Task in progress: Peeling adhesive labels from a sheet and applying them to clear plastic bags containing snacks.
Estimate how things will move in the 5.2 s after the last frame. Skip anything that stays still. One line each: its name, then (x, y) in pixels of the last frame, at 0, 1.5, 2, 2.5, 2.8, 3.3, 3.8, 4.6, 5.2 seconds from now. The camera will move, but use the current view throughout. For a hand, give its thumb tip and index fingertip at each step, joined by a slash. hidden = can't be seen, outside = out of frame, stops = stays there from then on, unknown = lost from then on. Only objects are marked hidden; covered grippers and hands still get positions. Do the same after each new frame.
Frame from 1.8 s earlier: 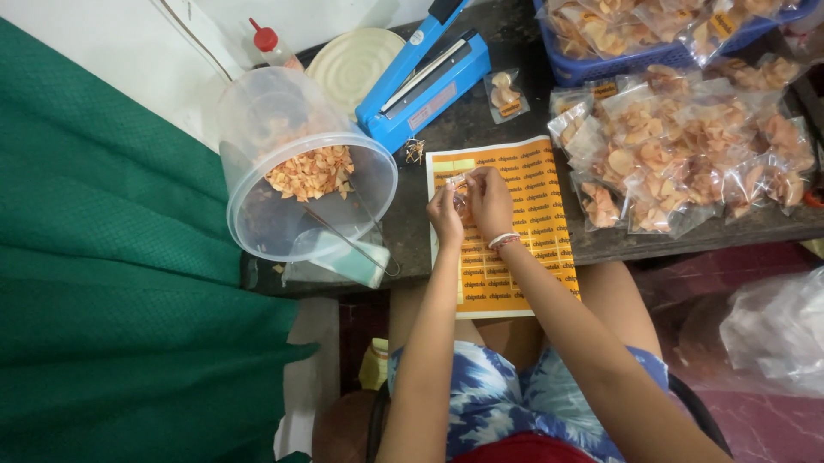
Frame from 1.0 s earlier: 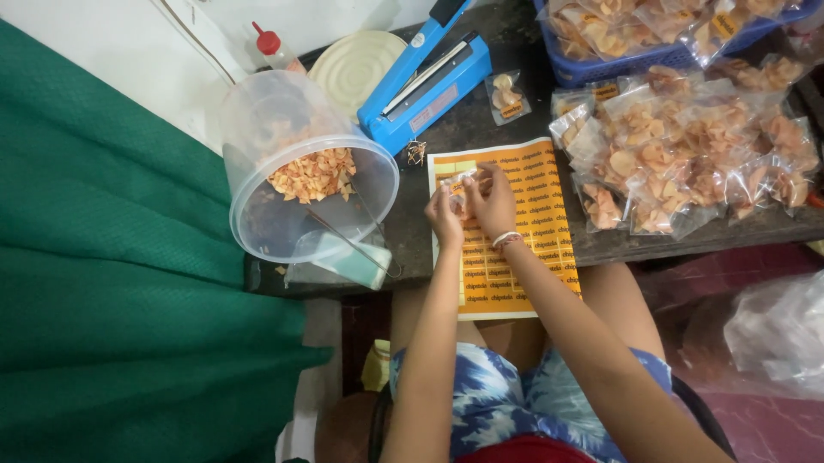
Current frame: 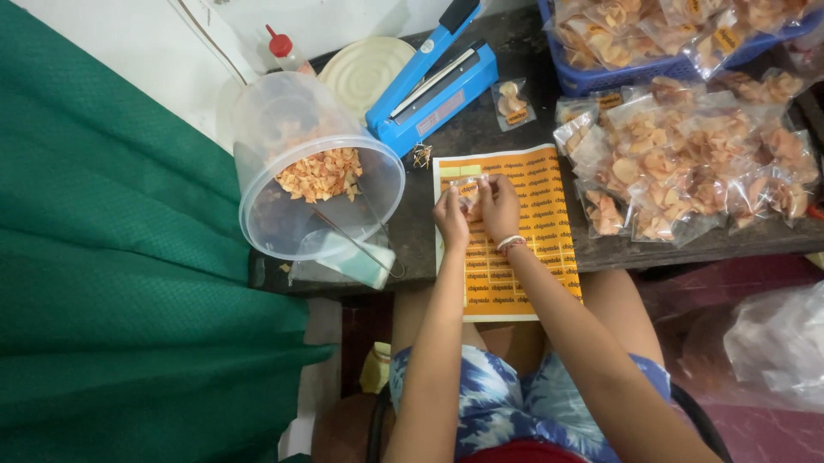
left hand: (454, 186)/(470, 198) (472, 186)/(470, 185) (464, 185)/(469, 185) (462, 185)/(466, 182) (462, 183)/(467, 181) (472, 183)/(467, 180) (482, 187)/(471, 181) (471, 187)/(470, 183) (463, 184)/(462, 180)

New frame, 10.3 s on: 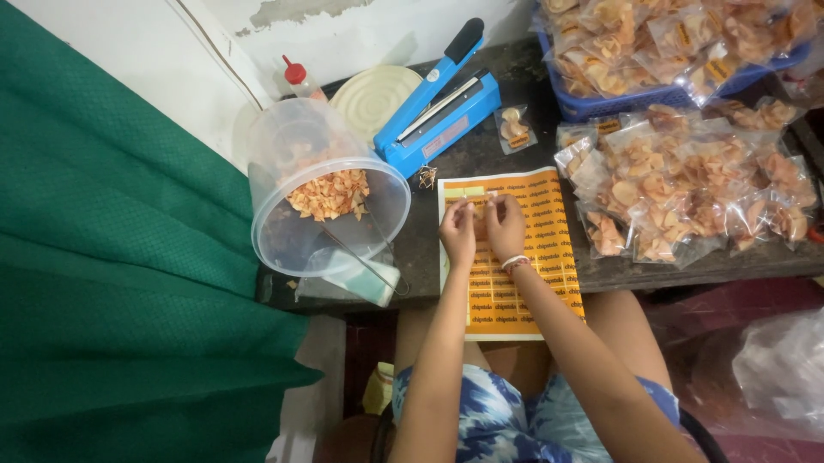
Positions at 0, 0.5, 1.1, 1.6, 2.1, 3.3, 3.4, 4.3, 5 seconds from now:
small clear bag of chips: (479, 212) (482, 214) (487, 204) (500, 131) (509, 128) stops
left hand: (471, 205)/(468, 200) (474, 203)/(472, 199) (467, 205)/(448, 192) (467, 204)/(454, 193) (468, 212)/(470, 198) (479, 219)/(480, 198) (479, 218)/(483, 201) (484, 212)/(477, 200) (469, 207)/(471, 196)
right hand: (491, 202)/(490, 202) (493, 203)/(493, 199) (496, 192)/(503, 188) (519, 133)/(511, 137) (507, 169)/(501, 161) (497, 192)/(493, 187) stops

